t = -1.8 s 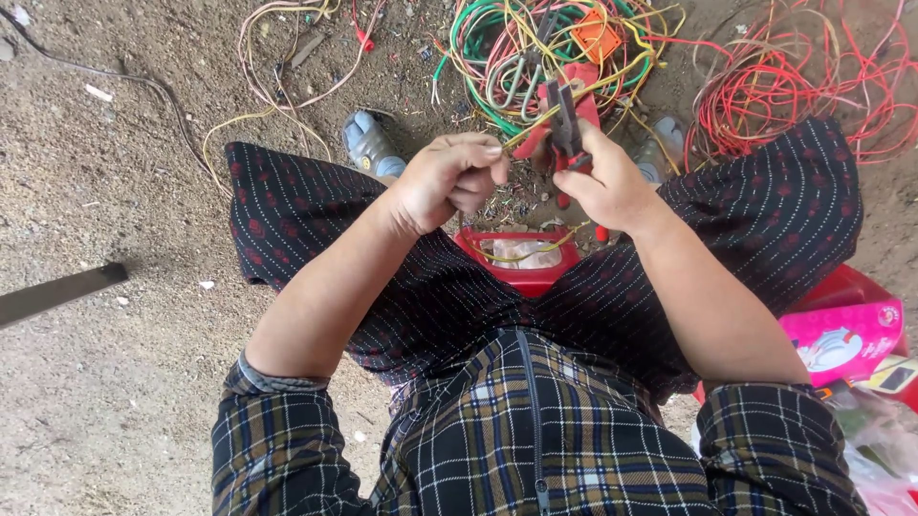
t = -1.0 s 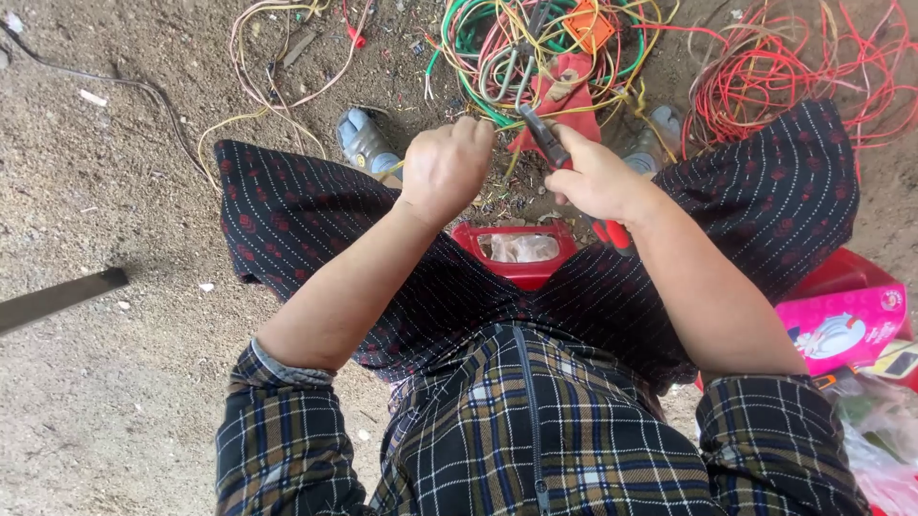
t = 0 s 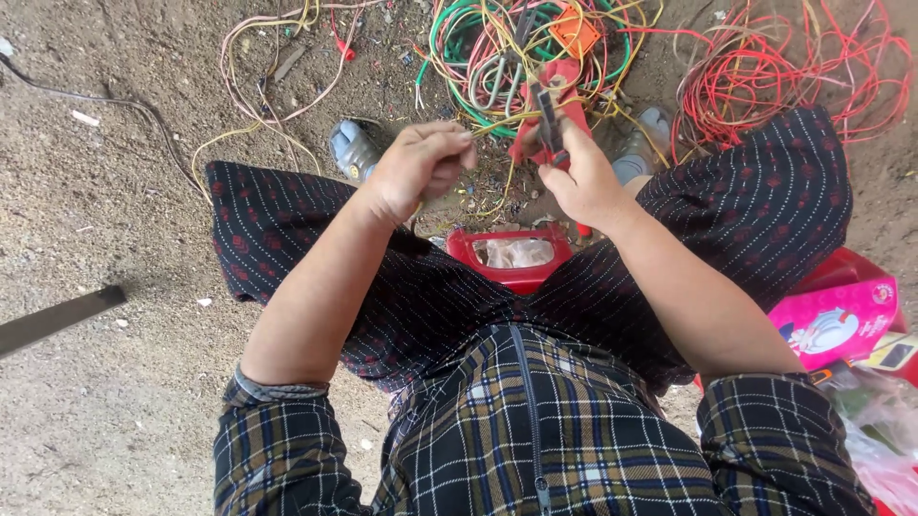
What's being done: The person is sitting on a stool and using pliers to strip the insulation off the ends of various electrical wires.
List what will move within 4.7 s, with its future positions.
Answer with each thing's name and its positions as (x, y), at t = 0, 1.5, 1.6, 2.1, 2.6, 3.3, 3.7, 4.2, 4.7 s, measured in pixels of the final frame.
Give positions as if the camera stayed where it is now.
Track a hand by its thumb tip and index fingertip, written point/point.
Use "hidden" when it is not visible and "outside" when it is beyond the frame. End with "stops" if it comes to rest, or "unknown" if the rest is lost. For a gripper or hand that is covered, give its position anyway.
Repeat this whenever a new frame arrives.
red-and-black pliers: (554, 140) (540, 152) (543, 152) (540, 183) (542, 161) (561, 156) (561, 167) (542, 157) (543, 183)
yellow wire: (502, 123) (499, 139) (500, 140) (500, 166) (506, 139) (507, 133) (509, 142) (505, 136) (508, 153)
left hand: (470, 136)/(474, 164) (476, 147)/(488, 153) (476, 153)/(487, 159) (482, 176)/(480, 173) (494, 150)/(503, 155) (476, 141)/(468, 147) (488, 148)/(486, 145) (485, 145)/(496, 160) (499, 171)/(492, 167)
right hand: (542, 169)/(523, 141) (541, 174)/(533, 139) (538, 171)/(534, 123) (554, 213)/(546, 176) (541, 194)/(531, 147) (560, 184)/(547, 124) (557, 192)/(540, 138) (537, 183)/(525, 120) (535, 208)/(523, 147)

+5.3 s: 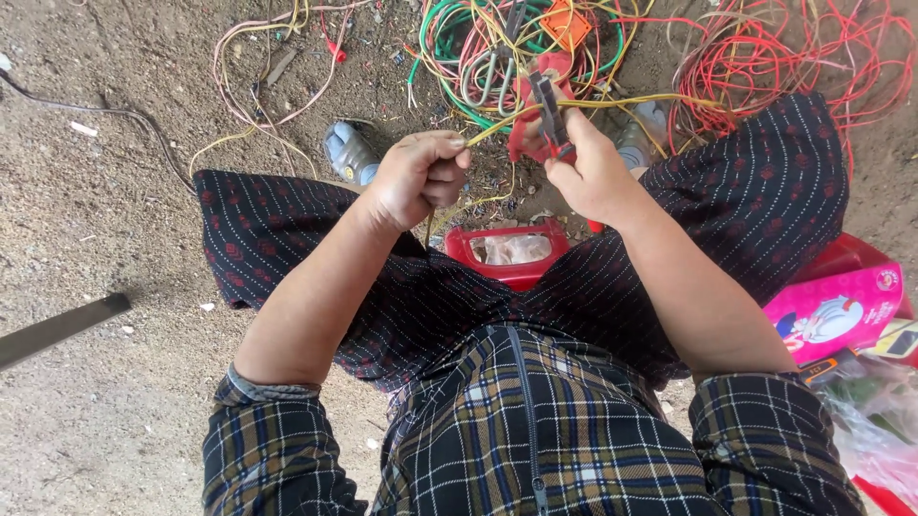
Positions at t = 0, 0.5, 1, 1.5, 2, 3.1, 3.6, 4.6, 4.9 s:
red-and-black pliers: (556, 132) (565, 155) (539, 144) (539, 164) (528, 169) (546, 142) (538, 151) (578, 129) (570, 134)
yellow wire: (499, 125) (503, 147) (500, 136) (501, 156) (523, 140) (506, 128) (495, 129) (515, 118) (518, 122)
left hand: (461, 146)/(463, 160) (465, 162)/(461, 169) (479, 153)/(486, 163) (471, 182)/(474, 182) (497, 163)/(505, 164) (490, 145)/(501, 145) (485, 144)/(490, 150) (474, 150)/(480, 165) (498, 150)/(499, 144)
right hand: (547, 159)/(536, 98) (552, 166)/(537, 142) (533, 169)/(519, 118) (536, 189)/(520, 155) (530, 199)/(531, 178) (539, 161)/(524, 121) (532, 171)/(520, 120) (566, 151)/(551, 139) (556, 157)/(546, 145)

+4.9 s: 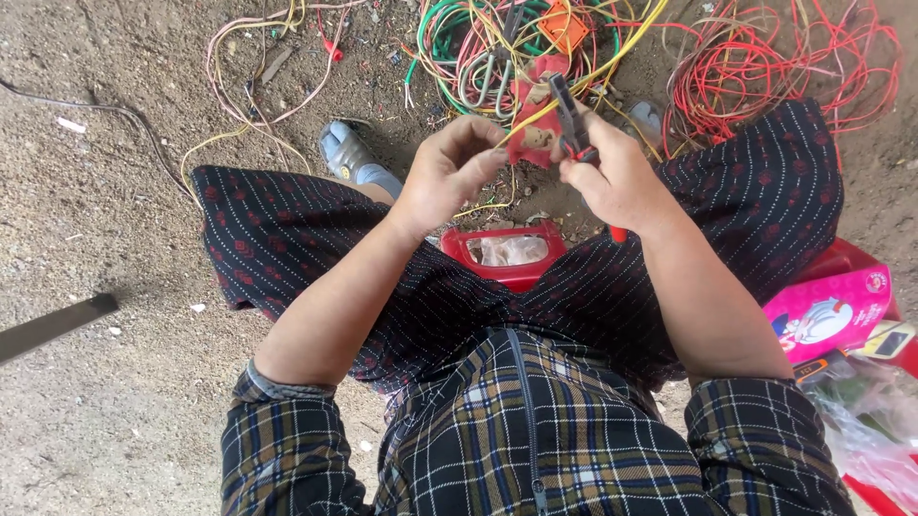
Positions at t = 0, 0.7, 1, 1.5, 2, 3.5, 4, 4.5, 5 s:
red-and-black pliers: (577, 136) (551, 177) (553, 174) (568, 144) (567, 174) (536, 164) (552, 161) (540, 172) (546, 162)
yellow wire: (525, 123) (506, 137) (511, 136) (519, 124) (517, 139) (522, 128) (509, 134) (508, 138) (512, 143)
left hand: (505, 152)/(506, 146) (489, 154)/(486, 162) (501, 162)/(495, 154) (484, 147)/(489, 171) (496, 153)/(492, 158) (508, 148)/(509, 148) (496, 149)/(501, 159) (499, 156)/(501, 153) (500, 155)/(505, 169)
right hand: (562, 159)/(553, 147) (534, 191)/(520, 188) (539, 202)/(527, 198) (557, 168)/(552, 166) (553, 186)/(540, 186) (529, 189)/(536, 176) (532, 181)/(528, 179) (528, 199)/(522, 177) (539, 188)/(534, 168)

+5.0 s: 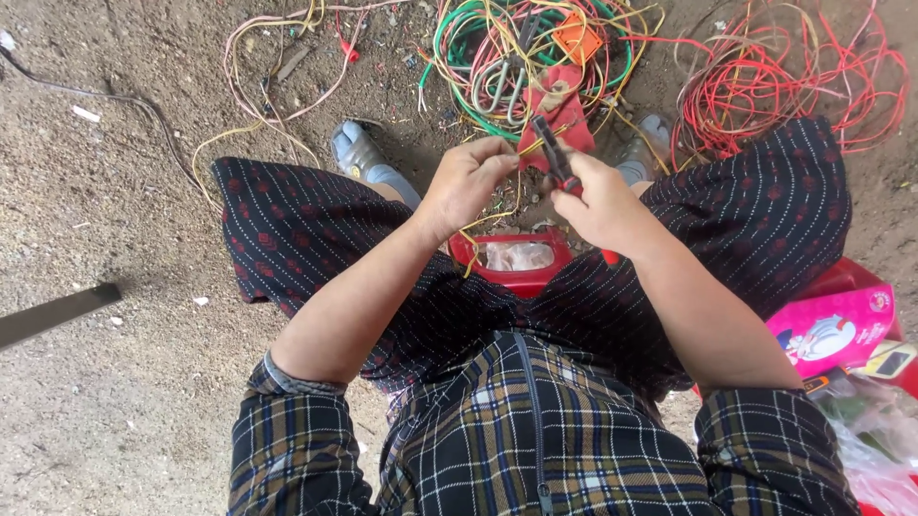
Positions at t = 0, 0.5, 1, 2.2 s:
red-and-black pliers: (561, 168) (562, 164) (575, 152) (557, 190)
left hand: (516, 159)/(520, 173) (511, 161)/(517, 173) (526, 163)/(527, 148) (523, 170)/(544, 183)
right hand: (553, 193)/(548, 173) (557, 188)/(552, 155) (571, 173)/(567, 136) (526, 218)/(518, 194)

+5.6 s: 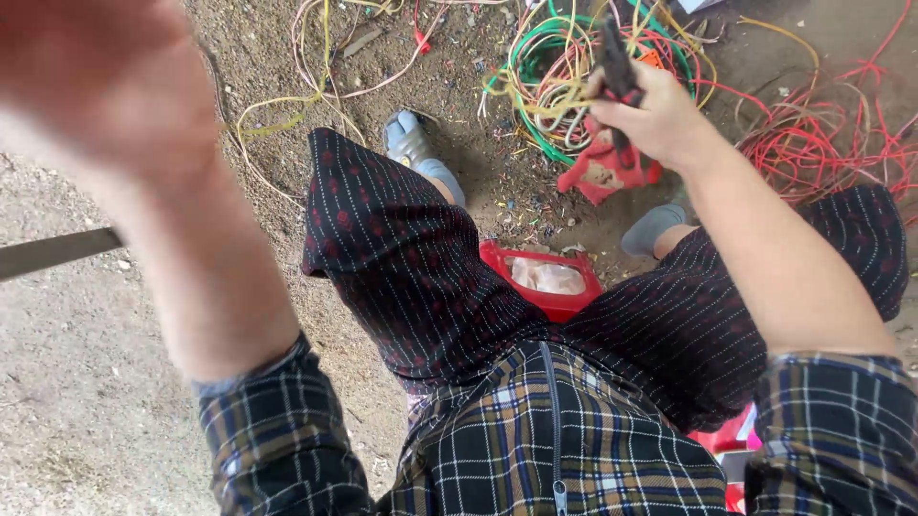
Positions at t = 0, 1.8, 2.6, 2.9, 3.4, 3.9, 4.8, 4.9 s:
red-and-black pliers: (620, 82) (755, 170) (640, 137) (661, 135) (862, 71) (777, 184) (797, 137) (907, 116)
yellow wire: (552, 100) (603, 106) (583, 49) (679, 39) (772, 229) (649, 159) (763, 259) (701, 251)
right hand: (593, 110)/(588, 101) (693, 182)/(688, 166) (620, 143)/(629, 140) (625, 139)/(634, 120) (822, 44)/(852, 29) (727, 182)/(722, 179) (752, 126)/(764, 112) (873, 108)/(890, 83)

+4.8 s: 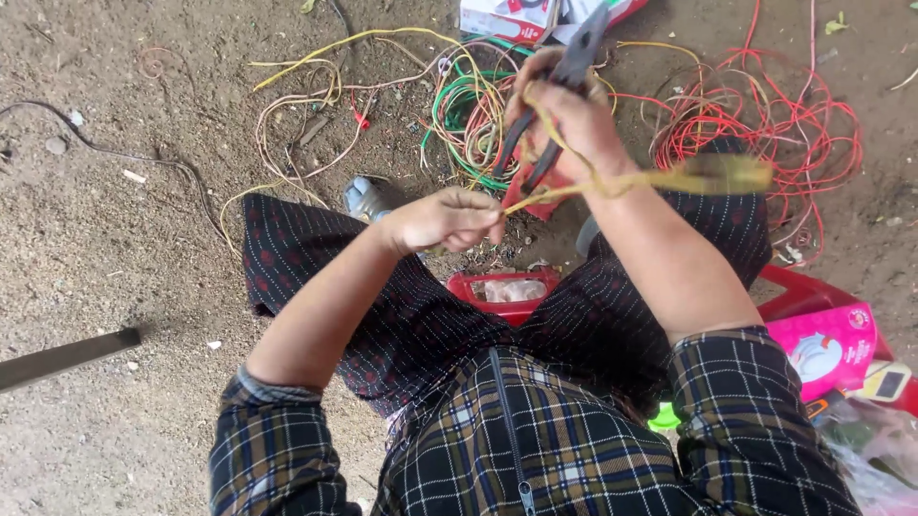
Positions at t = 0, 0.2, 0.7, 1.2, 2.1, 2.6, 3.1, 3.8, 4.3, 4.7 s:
red-and-black pliers: (559, 89) (619, 54) (524, 114) (570, 82) (705, 77) (686, 92) (659, 114) (595, 209) (581, 170) (558, 229)
yellow wire: (581, 188) (535, 194) (431, 77) (549, 159) (630, 138) (371, 185) (552, 248) (557, 254) (561, 193) (508, 183)
left hand: (496, 217)/(493, 242) (440, 195)/(438, 221) (415, 105)/(429, 131) (477, 209)/(484, 233) unknown
right hand: (527, 90)/(526, 77) (596, 55)/(596, 35) (511, 136)/(509, 124) (547, 68)/(548, 56) (725, 25)/(725, 21) unknown

